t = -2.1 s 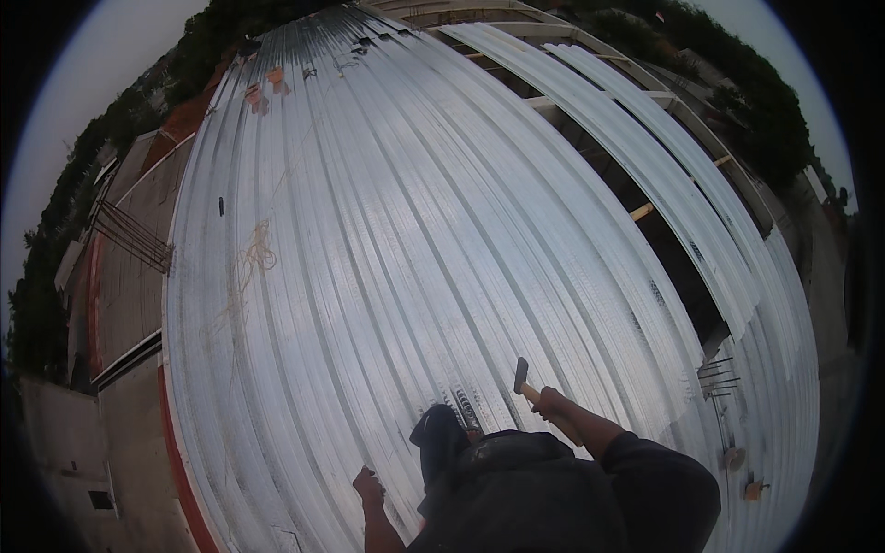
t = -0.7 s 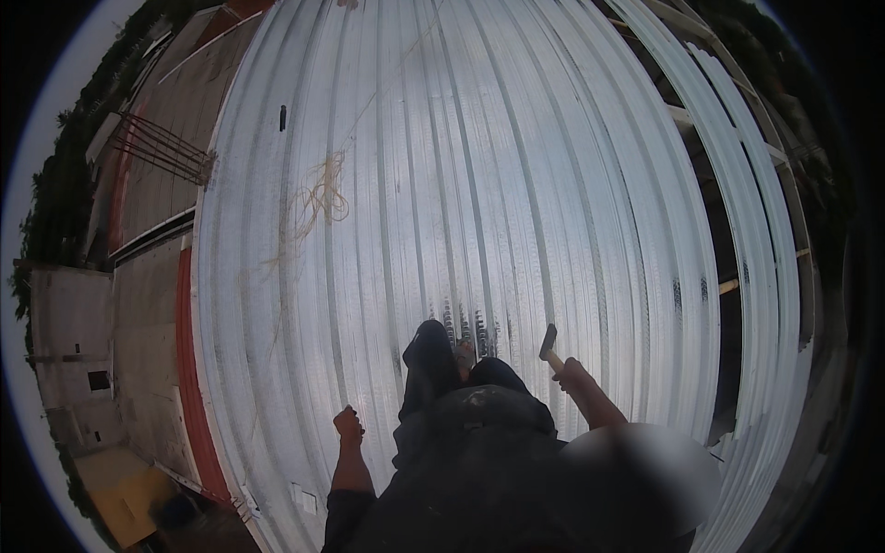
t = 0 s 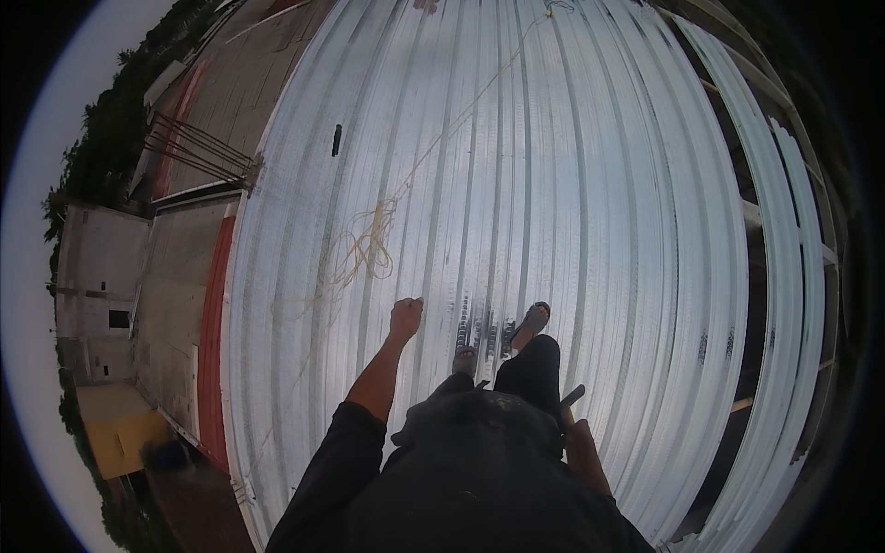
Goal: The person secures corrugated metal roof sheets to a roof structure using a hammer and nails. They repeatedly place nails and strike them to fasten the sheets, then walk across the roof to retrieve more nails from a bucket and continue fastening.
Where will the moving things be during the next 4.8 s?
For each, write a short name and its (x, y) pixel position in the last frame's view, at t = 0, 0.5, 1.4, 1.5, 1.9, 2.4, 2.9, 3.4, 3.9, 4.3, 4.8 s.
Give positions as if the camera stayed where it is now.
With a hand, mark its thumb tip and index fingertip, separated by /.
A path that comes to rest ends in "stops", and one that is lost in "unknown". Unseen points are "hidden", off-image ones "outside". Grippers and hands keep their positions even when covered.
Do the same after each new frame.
wooden-handled hatchet: (568, 412) (633, 313) (636, 234) (637, 222) (643, 203) (673, 188) (617, 171) (565, 100) (591, 114) (585, 72) (582, 81)
left hand: (419, 301)/(417, 313) (471, 265)/(468, 281) (511, 110)/(508, 121) (516, 91)/(512, 101) (575, 83)/(570, 88) (617, 61)/(610, 62) (637, 71)/(629, 69) (667, 75)/(661, 70) (697, 115)/(693, 107) (697, 113)/(695, 108) (686, 123)/(683, 122)
right hand: (562, 426)/(571, 425) (629, 321)/(634, 321) (632, 238)/(641, 250) (631, 221)/(638, 234) (635, 197)/(638, 207) (668, 180)/(668, 190) (618, 162)/(613, 169) (565, 92)/(560, 93) (599, 112)/(588, 113) (595, 74)/(586, 72) (587, 76)/(577, 77)

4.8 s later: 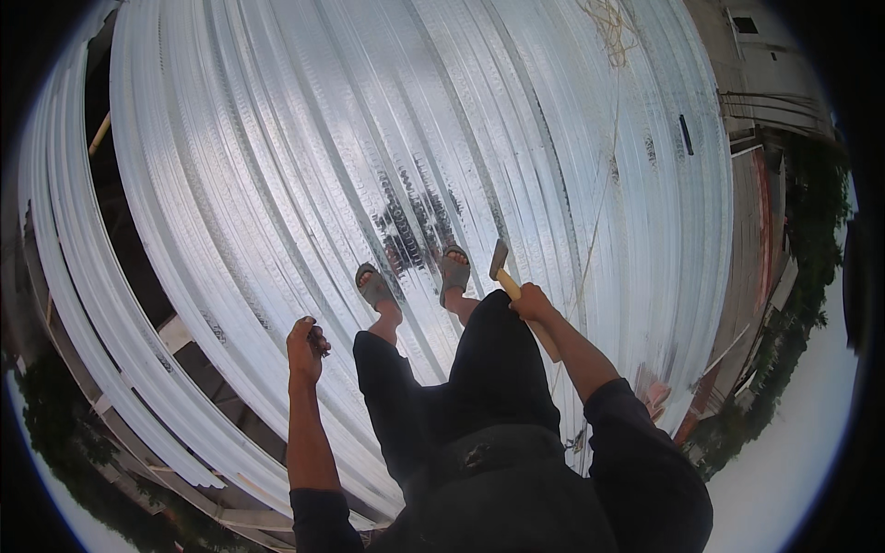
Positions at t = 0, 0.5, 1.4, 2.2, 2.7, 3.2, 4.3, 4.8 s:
wooden-handled hatchet: (517, 294) (443, 208) (463, 209) (457, 208) (506, 222) (501, 226) (431, 211) (430, 209)
handful of nails: (317, 340) (383, 245) (383, 213) (361, 209) (388, 193) (390, 191) (399, 194) (402, 196)
single nail: hidden hidden (389, 217) (368, 215) (395, 201) stops
left hand: (309, 315)/(315, 318) (387, 239)/(389, 235) (390, 209)/(391, 208) (368, 204)/(366, 201) (396, 190)/(395, 186) (397, 189)/(396, 186) (404, 190)/(403, 186) (405, 192)/(403, 188)
right hand: (514, 308)/(526, 298) (440, 223)/(447, 212) (459, 226)/(464, 218) (455, 229)/(461, 216) (496, 245)/(503, 236) (494, 244)/(501, 237) (427, 222)/(433, 219) (420, 224)/(429, 214)

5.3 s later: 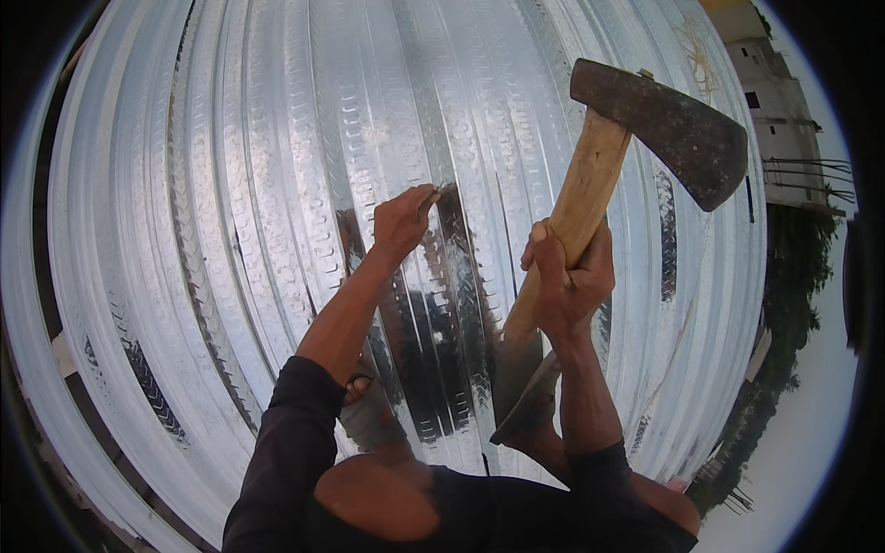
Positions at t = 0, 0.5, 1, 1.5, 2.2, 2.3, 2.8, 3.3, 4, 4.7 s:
wooden-handled hatchet: (585, 191) (506, 215) (468, 249) (470, 247) (476, 240) (525, 205) (454, 254) (481, 249) (454, 259) (445, 252)
handful of nails: (423, 205) (431, 208) (428, 209) (431, 209) (349, 191) (347, 191) (349, 191) (359, 192) (354, 196) (353, 196)
single nail: (440, 192) (444, 201) (440, 208) (450, 210) (436, 230) stops
left hand: (437, 195)/(432, 188) (439, 207)/(434, 198) (432, 195)/(433, 189) (440, 202)/(437, 193) (350, 193)/(346, 184) (345, 195)/(341, 185) (350, 187)/(346, 176) (350, 196)/(345, 187) (359, 193)/(354, 186) (352, 197)/(348, 189)
right hand: (539, 233)/(560, 216) (490, 248)/(510, 232) (465, 269)/(482, 255) (461, 269)/(481, 258) (468, 255)/(486, 253) (498, 238)/(516, 237) (448, 279)/(465, 276) (466, 259)/(486, 256) (446, 275)/(465, 273) (438, 275)/(457, 272)

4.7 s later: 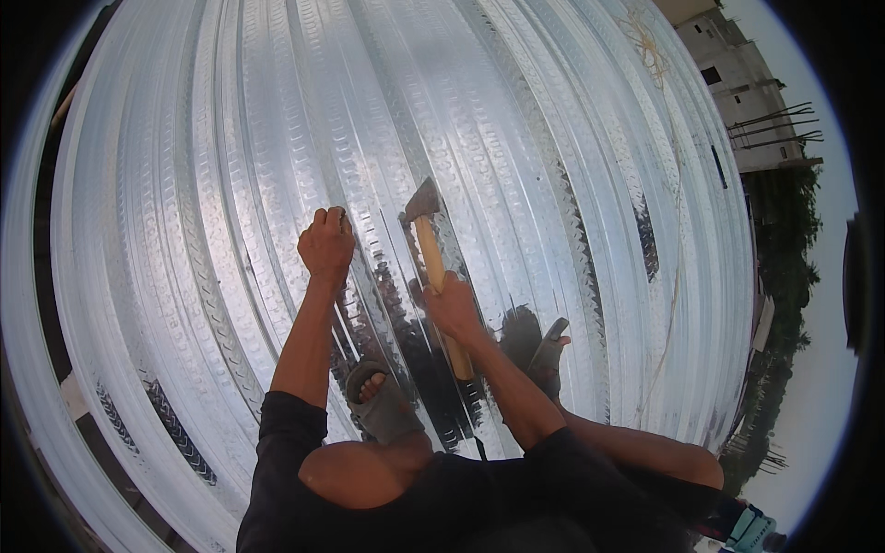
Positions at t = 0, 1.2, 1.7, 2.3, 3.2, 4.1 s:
wooden-handled hatchet: (431, 256) (421, 246) (447, 261) (436, 257) (620, 114) (435, 253)
right hand: (428, 276)/(445, 273) (421, 266)/(435, 261) (434, 275)/(453, 272) (435, 271)/(453, 271) (520, 142)/(524, 151) (433, 261)/(447, 266)

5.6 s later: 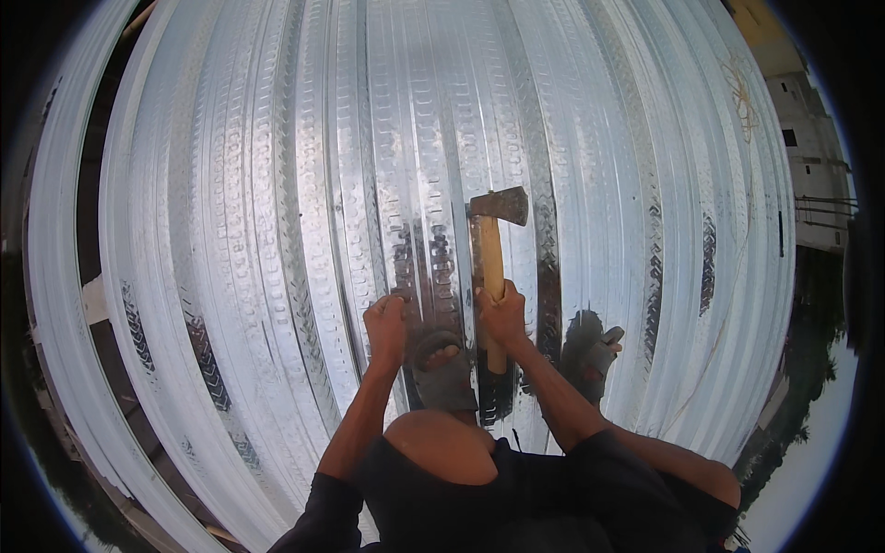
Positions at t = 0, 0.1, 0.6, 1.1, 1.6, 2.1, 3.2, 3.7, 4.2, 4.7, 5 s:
wooden-handled hatchet: (492, 260) (488, 212) (481, 5) (385, 90) (388, 125) (388, 120) (501, 66) (424, 181) (368, 183) (394, 244) (384, 229)
handful of nails: hidden hidden hidden hidden hidden (210, 154) (286, 106) (264, 235) (263, 260) (342, 277) (328, 280)
left hand: (395, 296)/(406, 296) (375, 296)/(388, 293) (249, 216)/(258, 213) (187, 220)/(199, 221) (29, 251)/(39, 255) (217, 149)/(226, 159) (304, 87)/(311, 97) (269, 205)/(281, 208) (268, 222)/(278, 224) (361, 258)/(359, 267) (350, 279)/(350, 282)
right hand: (477, 287)/(488, 287) (479, 246)/(491, 243) (503, 38)/(522, 28) (403, 115)/(418, 108) (385, 152)/(398, 146) (388, 149)/(402, 140) (483, 105)/(509, 105) (415, 223)/(435, 214) (365, 239)/(386, 217) (376, 295)/(398, 279) (367, 284)/(385, 265)

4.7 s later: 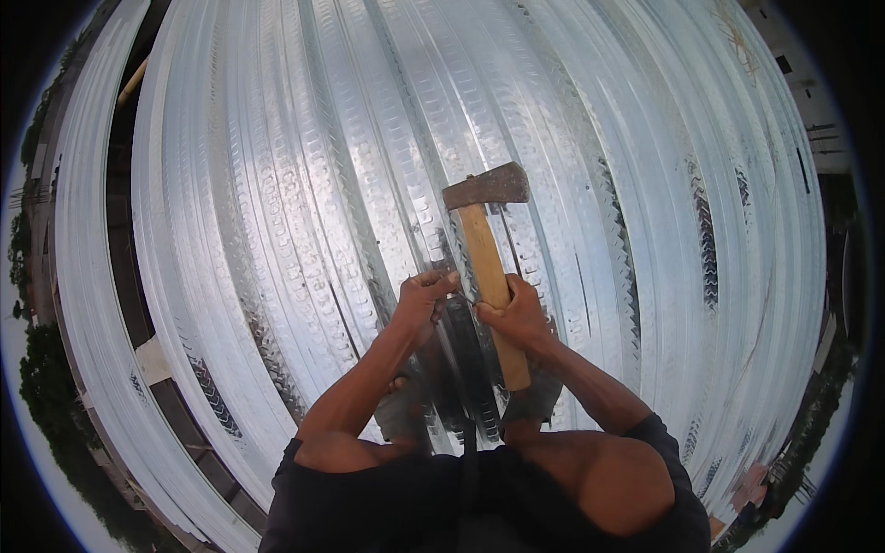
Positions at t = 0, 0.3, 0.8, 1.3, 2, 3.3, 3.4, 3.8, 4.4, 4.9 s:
wooden-handled hatchet: (484, 256) (474, 243) (487, 225) (472, 259) (450, 234) (414, 235) (436, 215) (433, 244) (451, 152) (406, 118)
handful of nails: (438, 296) (423, 301) (427, 292) (351, 248) (369, 248) hidden hidden hidden hidden hidden
single nail: (455, 290) (450, 302) (440, 288) (356, 236) (369, 238) (367, 248) (365, 248) (366, 246) (347, 257) (347, 257)
left hand: (455, 274)/(452, 283) (447, 296)/(445, 299) (443, 290)/(442, 283) (364, 238)/(358, 234) (377, 237)/(371, 237) (382, 239)/(376, 241) (381, 241)/(376, 243) (382, 245)/(376, 244) (369, 261)/(361, 254) (362, 262)/(356, 256)
right hand: (477, 307)/(492, 289) (469, 299)/(479, 277) (480, 280)/(498, 256) (466, 303)/(483, 283) (448, 276)/(466, 258) (417, 276)/(434, 250) (411, 272)/(429, 241) (439, 283)/(455, 269) (401, 224)/(417, 197) (392, 206)/(414, 194)

